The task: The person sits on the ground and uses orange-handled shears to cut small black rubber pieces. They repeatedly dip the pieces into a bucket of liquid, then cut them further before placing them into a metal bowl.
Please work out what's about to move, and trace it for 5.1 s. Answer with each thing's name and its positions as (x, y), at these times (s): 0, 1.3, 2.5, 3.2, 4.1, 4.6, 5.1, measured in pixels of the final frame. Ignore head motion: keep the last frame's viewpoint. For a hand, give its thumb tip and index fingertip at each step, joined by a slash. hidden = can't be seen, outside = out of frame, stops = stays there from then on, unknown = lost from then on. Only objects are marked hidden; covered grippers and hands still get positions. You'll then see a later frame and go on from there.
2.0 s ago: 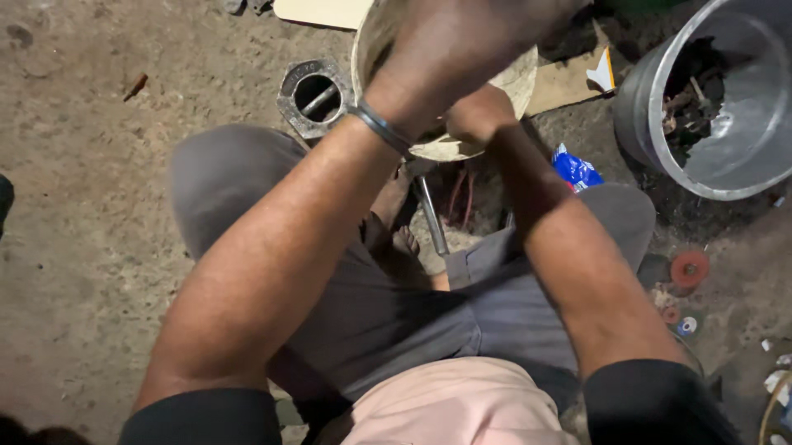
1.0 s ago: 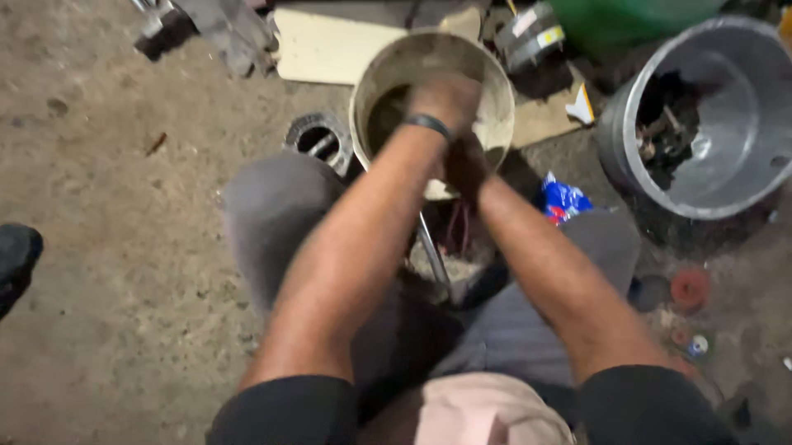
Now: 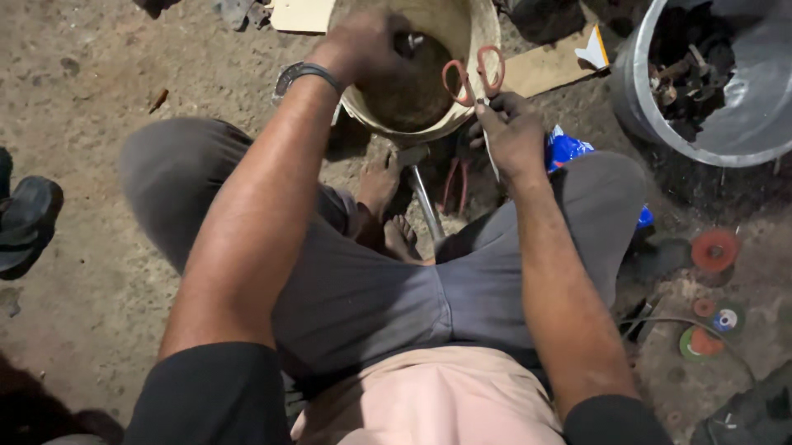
orange-handled scissors: (479, 101) outside (680, 199) (723, 43) (652, 140) (677, 91) (631, 150)
small black ribbed part with metal shaft: (408, 44) (581, 74) (588, 59) (593, 44) (522, 14) (569, 48) (515, 45)
left hand: (409, 71)/(407, 32) (553, 124)/(601, 31) (580, 108)/(606, 14) (566, 95)/(615, 7) (561, 37)/(536, 4) (568, 57)/(546, 62) outside
right hand: (480, 107)/(479, 108) (696, 150)/(736, 132) (640, 94)/(650, 94) (612, 70)/(625, 69) (571, 123)/(574, 125) (570, 101)/(600, 79) (568, 121)/(567, 117)

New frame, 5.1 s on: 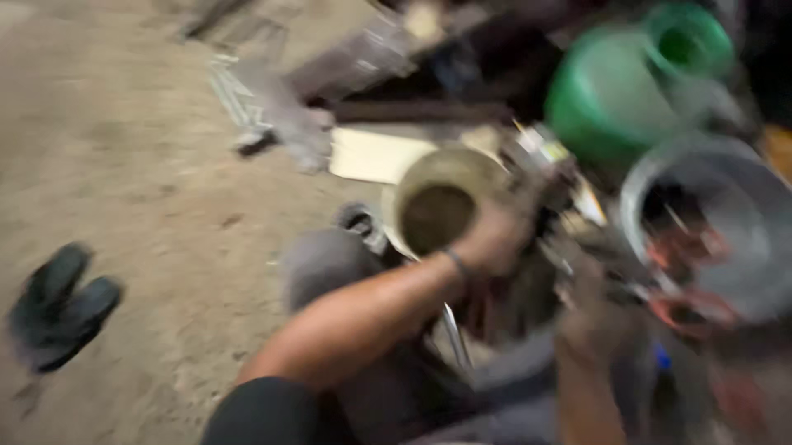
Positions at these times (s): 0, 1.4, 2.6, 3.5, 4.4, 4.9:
orange-handled scissors: (643, 282) (673, 258) (605, 274) (672, 249) (595, 268) (642, 296)
small black ribbed part with metal shaft: (548, 200) (595, 199) (522, 167) (576, 204) (542, 183) (546, 161)
left hand: (548, 161)/(556, 163) (576, 219)/(586, 189) (516, 145)/(520, 141) (589, 226)/(590, 191) (525, 156)/(540, 179) (566, 179)/(557, 145)
right hand: (590, 255)/(588, 251) (610, 228)/(620, 228) (553, 267)/(551, 272) (613, 228)/(620, 221) (549, 253)/(553, 248) (577, 272)/(580, 271)

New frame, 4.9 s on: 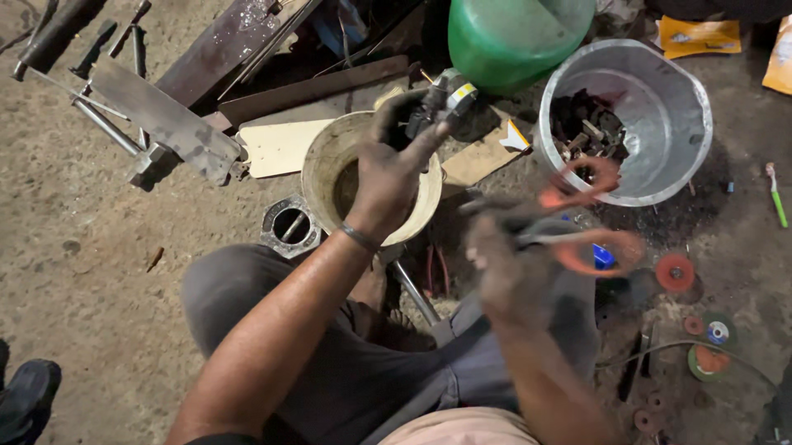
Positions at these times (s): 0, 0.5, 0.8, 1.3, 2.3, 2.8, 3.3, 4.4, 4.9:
orange-handled scissors: (551, 222) (566, 191) (557, 195) (555, 189) (564, 203) (555, 203) (475, 224) (523, 200) (395, 285)
small black ribbed part with metal shaft: (423, 117) (472, 160) (454, 153) (454, 164) (455, 171) (461, 166) (395, 123) (441, 199) (378, 118)
left hand: (447, 130)/(430, 97) (460, 156)/(472, 142) (437, 128)/(461, 139) (444, 134)/(463, 149) (439, 139)/(452, 160) (437, 138)/(454, 141) (425, 122)/(417, 105) (453, 217)/(458, 202) (404, 127)/(400, 118)
right hand: (486, 219)/(490, 216) (511, 182)/(519, 174) (514, 182)/(525, 178) (516, 178)/(525, 174) (514, 193)/(520, 190) (501, 190)/(509, 182) (443, 223)/(437, 215) (487, 197)/(486, 211) (406, 293)/(401, 278)

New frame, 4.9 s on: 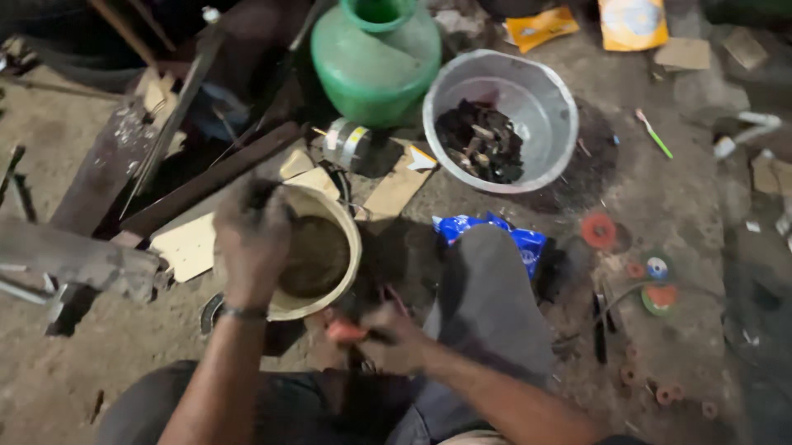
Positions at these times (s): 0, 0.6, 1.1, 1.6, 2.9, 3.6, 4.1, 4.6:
orange-handled scissors: (356, 334) (485, 168) (433, 261) (430, 259) (446, 199) (440, 209) (352, 208) (455, 227)
small black ribbed part with metal shaft: (257, 198) (337, 207) hidden hidden (390, 217) (369, 221) (246, 223) (271, 211)
left hand: (284, 196)/(279, 189) (350, 223)/(349, 214) (315, 192)/(316, 182) (329, 202)/(328, 188) (386, 224)/(390, 204) (378, 220)/(377, 206) (235, 190)/(238, 193) (266, 209)/(268, 177)
right hand: (370, 337)/(360, 325) (452, 190)/(460, 183) (416, 269)/(421, 252) (411, 263)/(402, 251) (419, 213)/(422, 189) (409, 201)/(404, 192) (367, 220)/(358, 212) (396, 212)/(392, 197)

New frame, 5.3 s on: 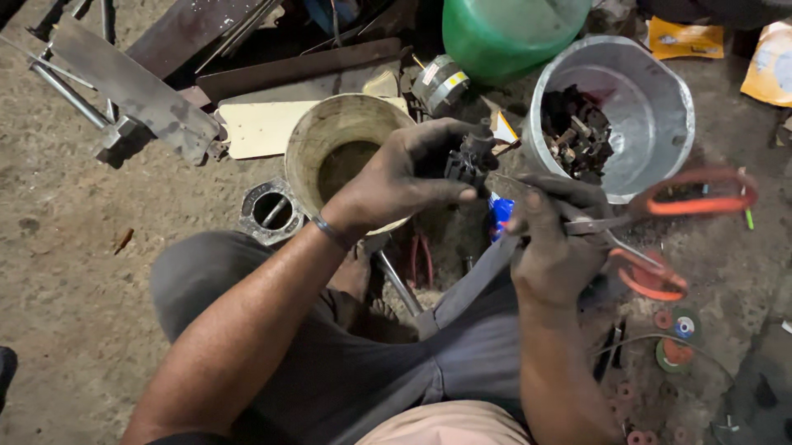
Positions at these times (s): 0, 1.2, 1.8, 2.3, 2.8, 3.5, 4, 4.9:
orange-handled scissors: (619, 229) (594, 208) (533, 202) (547, 198) (531, 198) (605, 207) (529, 225) (558, 209)
small black ribbed part with metal shaft: (468, 163) (471, 148) (450, 146) (459, 142) (466, 149) (475, 159) (423, 143) (425, 130)
left hand: (470, 200)/(479, 136) (473, 162)/(476, 126) (455, 146)/(457, 131) (444, 143)/(448, 118) (469, 166)/(463, 134) (468, 181)/(471, 133) (416, 124)/(426, 104) (411, 114)/(429, 122)
right hand: (531, 195)/(547, 185) (534, 176)/(530, 158) (476, 189)/(485, 181) (490, 193)/(496, 188) (483, 199)/(493, 191) (557, 183)/(560, 185) (494, 225)/(528, 200) (508, 222)/(515, 202)

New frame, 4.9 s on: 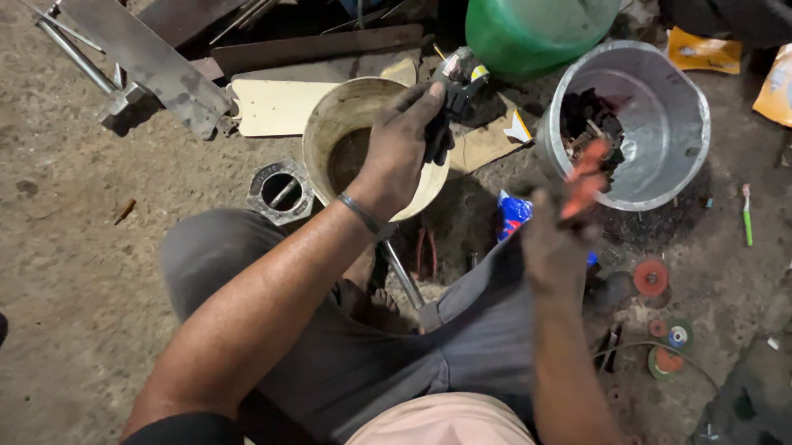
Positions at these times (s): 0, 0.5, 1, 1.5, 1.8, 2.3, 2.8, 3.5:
orange-handled scissors: (575, 198) (527, 171) (497, 167) (541, 171) (521, 183) (567, 186) (598, 193) (631, 254)
small black ribbed part with metal shaft: (450, 105) (463, 124) (467, 132) (479, 139) (472, 138) (481, 123) (502, 134) (520, 138)
left hand: (439, 87)/(455, 97) (454, 100)/(467, 114) (457, 106)/(471, 124) (472, 105)/(477, 129) (467, 106)/(472, 134) (501, 128)/(482, 103) (518, 149)/(504, 126) (529, 180)/(505, 112)
right hand: (522, 208)/(531, 188) (479, 174)/(481, 163) (479, 180)/(491, 180) (503, 180)/(504, 176) (485, 188)/(497, 180) (531, 187)/(527, 185) (570, 185)/(573, 161) (577, 224)/(587, 209)

